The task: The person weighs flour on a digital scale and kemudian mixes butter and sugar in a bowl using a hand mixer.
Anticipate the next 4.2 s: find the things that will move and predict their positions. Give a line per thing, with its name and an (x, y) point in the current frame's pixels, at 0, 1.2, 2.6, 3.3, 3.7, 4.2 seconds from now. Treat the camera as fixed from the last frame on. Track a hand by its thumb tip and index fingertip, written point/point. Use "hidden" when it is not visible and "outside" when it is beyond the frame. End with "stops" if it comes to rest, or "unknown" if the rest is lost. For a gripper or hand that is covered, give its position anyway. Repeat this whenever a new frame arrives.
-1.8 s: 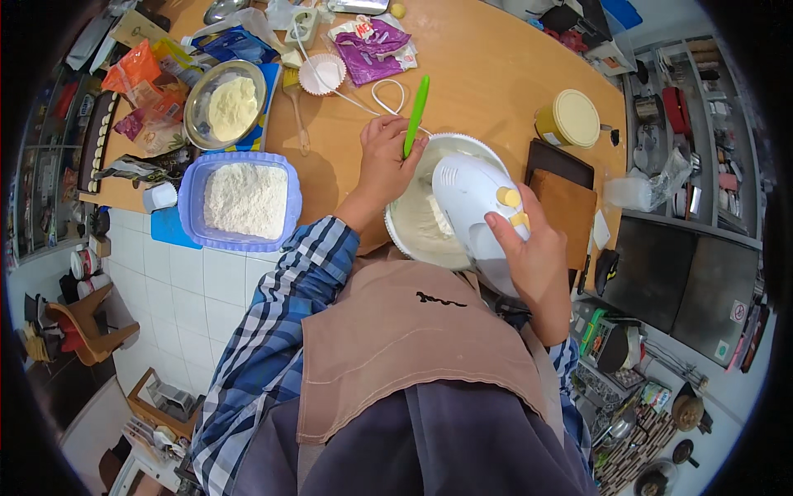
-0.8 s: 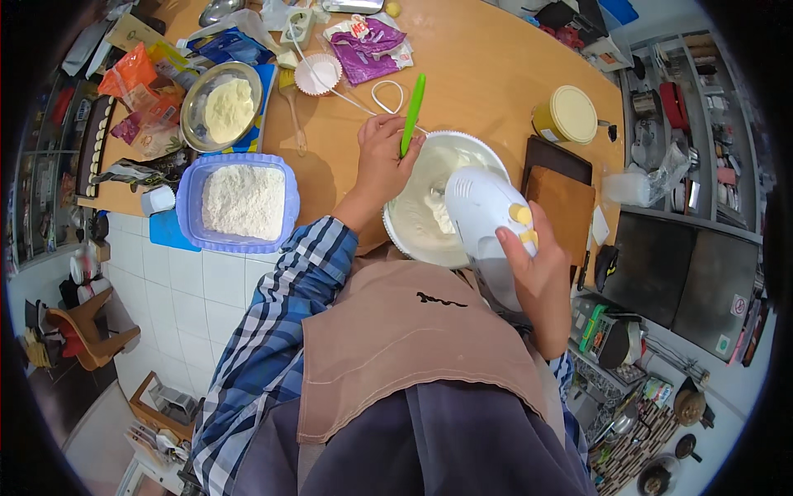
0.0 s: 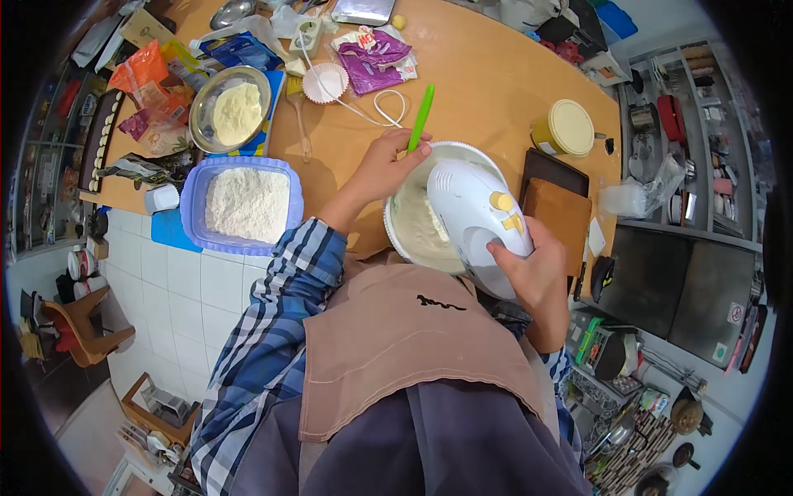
white electric hand mixer: (477, 218) (480, 251) (479, 243) (487, 242) (484, 247) (487, 237)
green-handled spatula: (419, 125) (460, 116) (470, 144) (424, 143) (433, 123) (440, 140)
left hand: (429, 152)/(427, 146) (474, 132)/(447, 149) (496, 153)/(459, 178) (450, 146)/(436, 185) (457, 118)/(443, 155) (466, 145)/(447, 172)
right hand: (494, 246)/(514, 213) (484, 279)/(511, 263) (480, 273)/(509, 262) (490, 268)/(515, 259) (486, 276)/(511, 264) (492, 267)/(514, 253)

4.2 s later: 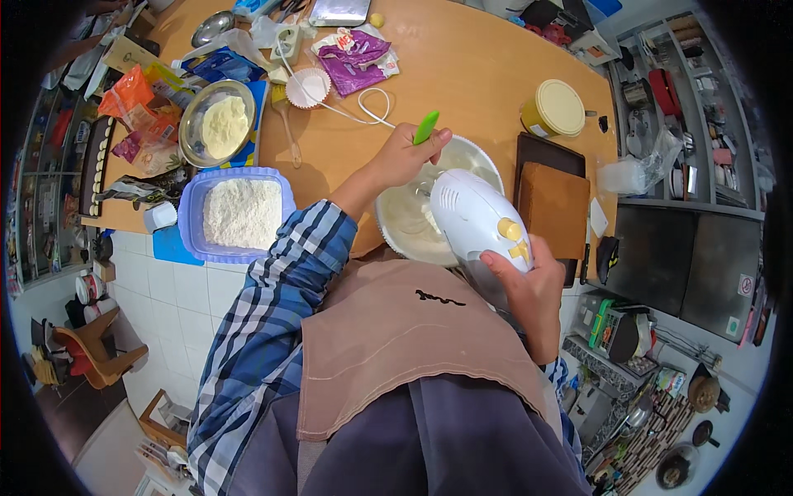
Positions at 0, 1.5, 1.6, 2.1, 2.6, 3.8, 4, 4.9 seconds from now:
white electric hand mixer: (480, 226) (505, 236) (504, 230) (486, 213) (499, 221) (481, 215) (477, 214) (465, 225)
green-handled spatula: (424, 131) (396, 144) (394, 144) (394, 142) (395, 142) (391, 141) stops
left hand: (450, 135)/(434, 163) (420, 135)/(419, 162) (417, 136)/(418, 161) (415, 133)/(418, 159) (416, 134)/(417, 160) (416, 135)/(415, 160) (415, 136)/(414, 160) (408, 140)/(407, 161)
right hand: (487, 256)/(510, 239) (512, 251)/(545, 213) (511, 242)/(544, 205) (492, 222)/(522, 189) (506, 231)/(534, 198) (487, 224)/(517, 191) (484, 223)/(515, 191) (470, 253)/(502, 210)

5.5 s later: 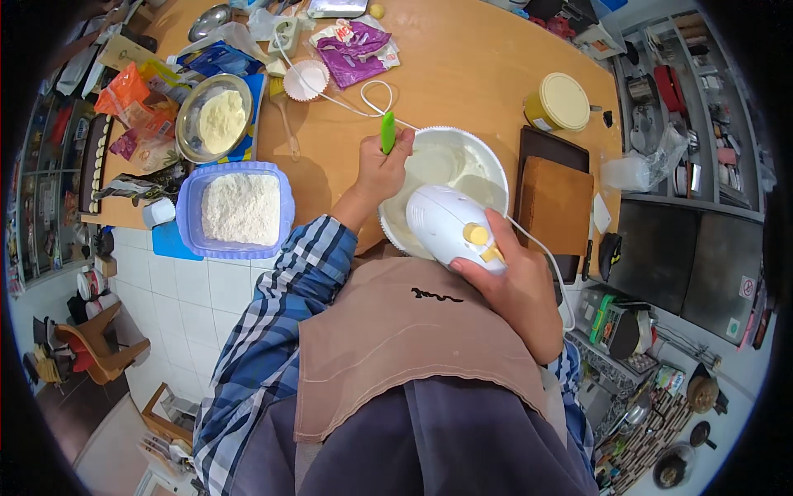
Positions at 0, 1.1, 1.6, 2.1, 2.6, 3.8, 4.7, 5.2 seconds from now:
white electric hand mixer: (452, 229) (493, 239) (483, 207) (505, 228) (500, 251) (458, 230) (503, 224) (487, 204)
right hand: (460, 265)/(490, 210) (497, 262)/(531, 217) (488, 220)/(520, 185) (512, 241)/(542, 207) (506, 274)/(538, 233) (463, 264)/(496, 212) (509, 235)/(542, 200) (493, 211)/(523, 174)

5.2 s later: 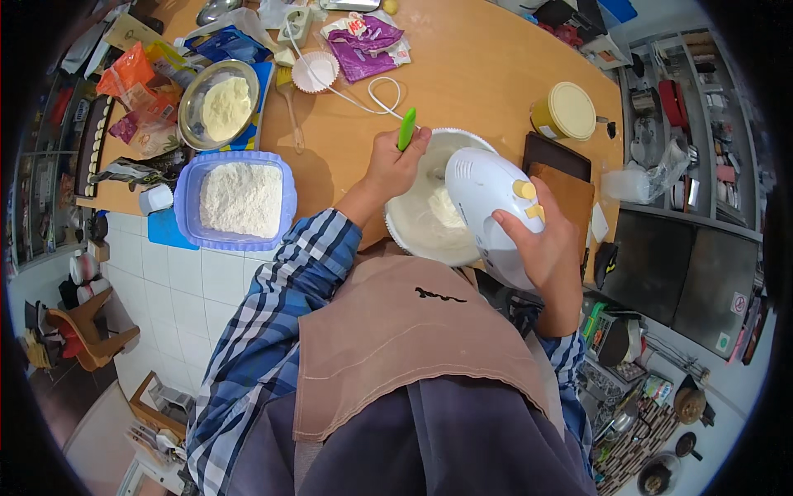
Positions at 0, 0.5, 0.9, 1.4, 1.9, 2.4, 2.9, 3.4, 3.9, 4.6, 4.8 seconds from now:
white electric hand mixer: (493, 208) (518, 210) (548, 226) (519, 234) (480, 209) (484, 253) (465, 231) (499, 231) (486, 251) (502, 221) (503, 229)
right hand: (499, 216)/(529, 181) (529, 228)/(559, 190) (564, 239)/(590, 204) (529, 246)/(559, 214) (485, 225)/(519, 190) (488, 288)/(521, 237) (468, 260)/(504, 212) (503, 245)/(538, 212) (489, 277)/(526, 237) (507, 231)/(538, 199) (509, 241)/(540, 210)

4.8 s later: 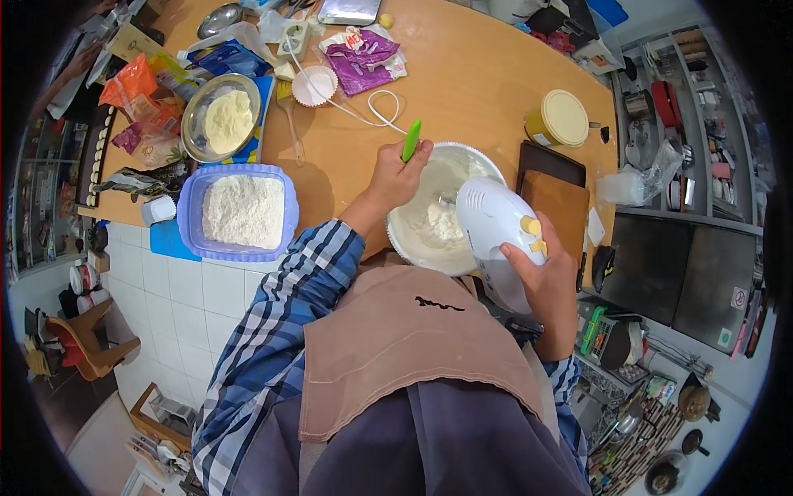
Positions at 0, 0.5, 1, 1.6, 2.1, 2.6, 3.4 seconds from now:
white electric hand mixer: (499, 236) (493, 218) (477, 209) (474, 210) (466, 228) (461, 225) (479, 239)
green-handled spatula: (410, 145) (409, 144) (407, 142) (405, 135) (404, 134) (406, 132) (408, 119)
left hand: (427, 147)/(427, 157) (426, 144)/(421, 166) (425, 146)/(426, 155) (425, 138)/(423, 159) (423, 136)/(424, 158) (426, 132)/(424, 156) (431, 120)/(436, 136)
right hand: (506, 246)/(536, 215) (515, 252)/(529, 222) (491, 228)/(513, 186) (483, 227)/(506, 184) (475, 253)/(495, 203) (470, 253)/(491, 202) (494, 267)/(516, 221)

